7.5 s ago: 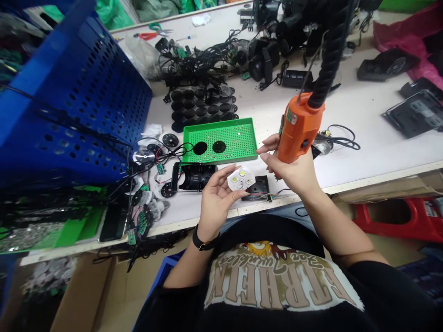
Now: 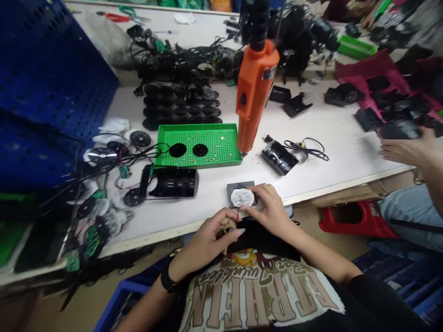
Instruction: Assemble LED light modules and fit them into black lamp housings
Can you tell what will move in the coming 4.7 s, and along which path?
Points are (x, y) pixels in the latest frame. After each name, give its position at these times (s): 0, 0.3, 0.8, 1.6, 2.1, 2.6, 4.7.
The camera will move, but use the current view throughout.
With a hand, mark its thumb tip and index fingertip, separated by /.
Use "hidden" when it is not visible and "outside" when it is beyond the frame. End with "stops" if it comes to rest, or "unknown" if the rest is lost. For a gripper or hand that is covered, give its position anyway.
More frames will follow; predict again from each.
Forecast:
black perforated disc: (200, 150) (200, 150) (200, 150) (199, 150) (224, 171) (222, 189) (229, 189)
left hand: (242, 230)/(240, 225) (245, 232)/(243, 225) (240, 244)/(243, 224) (204, 157)/(196, 145) (227, 172)/(219, 159) (226, 190)/(220, 179) (226, 188)/(222, 188)
right hand: (241, 208)/(244, 192) (243, 206)/(243, 185) (242, 206)/(240, 185) (242, 205)/(239, 184) stops

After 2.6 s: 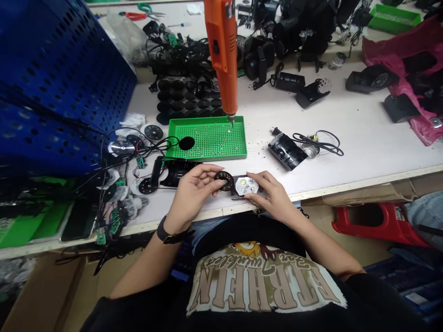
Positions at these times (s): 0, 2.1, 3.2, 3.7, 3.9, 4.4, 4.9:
white LED module with wires: (246, 186) hidden (241, 181) (241, 177) stops
black perforated disc: (224, 181) (230, 181) (219, 192) (236, 190) (236, 189) (235, 189) (232, 185)
left hand: (228, 182)/(224, 171) (228, 181)/(225, 180) (221, 188)/(218, 189) (237, 192)/(230, 182) (250, 205)/(233, 176) (247, 198)/(239, 179) (226, 179)/(242, 186)

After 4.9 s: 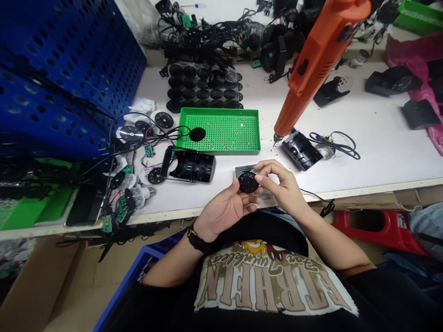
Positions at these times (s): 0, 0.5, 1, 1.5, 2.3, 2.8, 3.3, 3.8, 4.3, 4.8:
black perforated disc: (248, 182) (252, 182) (256, 184) (260, 183) (259, 187) (258, 188) (257, 188) (260, 189) (259, 188) (260, 183)
left hand: (241, 175)/(256, 183) (259, 197)/(244, 169) (262, 191)/(255, 174) (257, 185)/(249, 184) (253, 182)/(246, 190) (250, 182)/(246, 189) (250, 181)/(244, 189) (252, 182)/(247, 190) (252, 180)/(246, 188) (266, 193)/(253, 169)
right hand: (256, 176)/(259, 182) (259, 174)/(261, 182) (246, 181)/(255, 184) (264, 168)/(260, 193) (255, 176)/(259, 188) (255, 179)/(257, 188) (258, 181)/(253, 184) (262, 174)/(259, 186) (263, 172)/(259, 187) (264, 179)/(268, 190)

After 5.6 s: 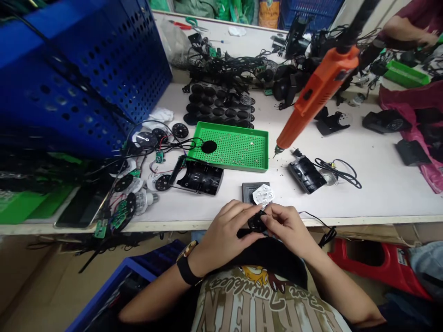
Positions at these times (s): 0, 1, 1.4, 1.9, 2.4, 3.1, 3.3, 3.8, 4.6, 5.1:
orange electric screwdriver: (317, 95) (277, 93) (273, 104) (269, 107) (267, 106) (266, 109) (266, 109) (279, 103) (379, 177) (355, 178)
black perforated disc: (258, 222) (240, 203) (240, 199) (236, 163) (243, 166) (237, 159) (236, 154) (234, 163) (267, 195) (267, 193)
left hand: (262, 233)/(265, 207) (243, 213)/(239, 191) (247, 209)/(241, 188) (244, 173)/(239, 158) (253, 174)/(242, 164) (245, 167)/(239, 158) (244, 167)/(238, 158) (243, 174)/(239, 159) (273, 204)/(272, 186) (271, 202)/(271, 185)
right hand: (260, 216)/(270, 229) (255, 99)/(258, 102) (250, 111)/(253, 113) (248, 112)/(251, 112) (249, 111)/(250, 111) (248, 113)/(248, 113) (248, 113)/(248, 113) (261, 104)/(262, 101) (340, 175)/(332, 158) (314, 179)/(308, 175)

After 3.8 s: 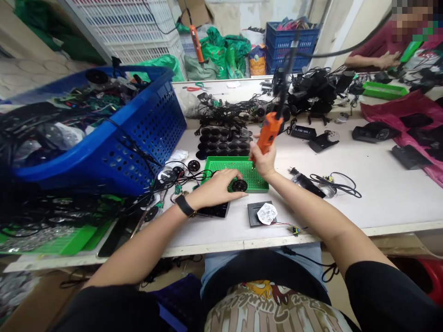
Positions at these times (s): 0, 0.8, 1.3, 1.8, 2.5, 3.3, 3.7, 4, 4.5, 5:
orange electric screwdriver: (267, 136) (335, 186) (320, 189) (315, 193) (331, 145) (331, 189) (321, 186) (317, 184) (322, 183) (301, 141)
black perforated disc: (238, 185) (270, 211) (270, 209) (269, 210) (268, 209) (270, 210) (270, 210) (269, 210) (270, 210) (267, 206)
left hand: (247, 194)/(242, 182) (276, 219)/(273, 203) (275, 217)/(272, 202) (273, 216)/(272, 203) (271, 217)/(270, 202) (275, 217)/(273, 202) (274, 217)/(273, 203) (274, 218)/(272, 204) (273, 217)/(273, 204) (273, 221)/(266, 194)
right hand: (252, 139)/(255, 135) (307, 188)/(302, 175) (291, 192)/(288, 189) (286, 197)/(289, 184) (341, 151)/(310, 152) (300, 194)/(292, 185) (289, 192)/(282, 185) (285, 191)/(281, 187) (279, 191)/(279, 178) (287, 183)/(304, 158)

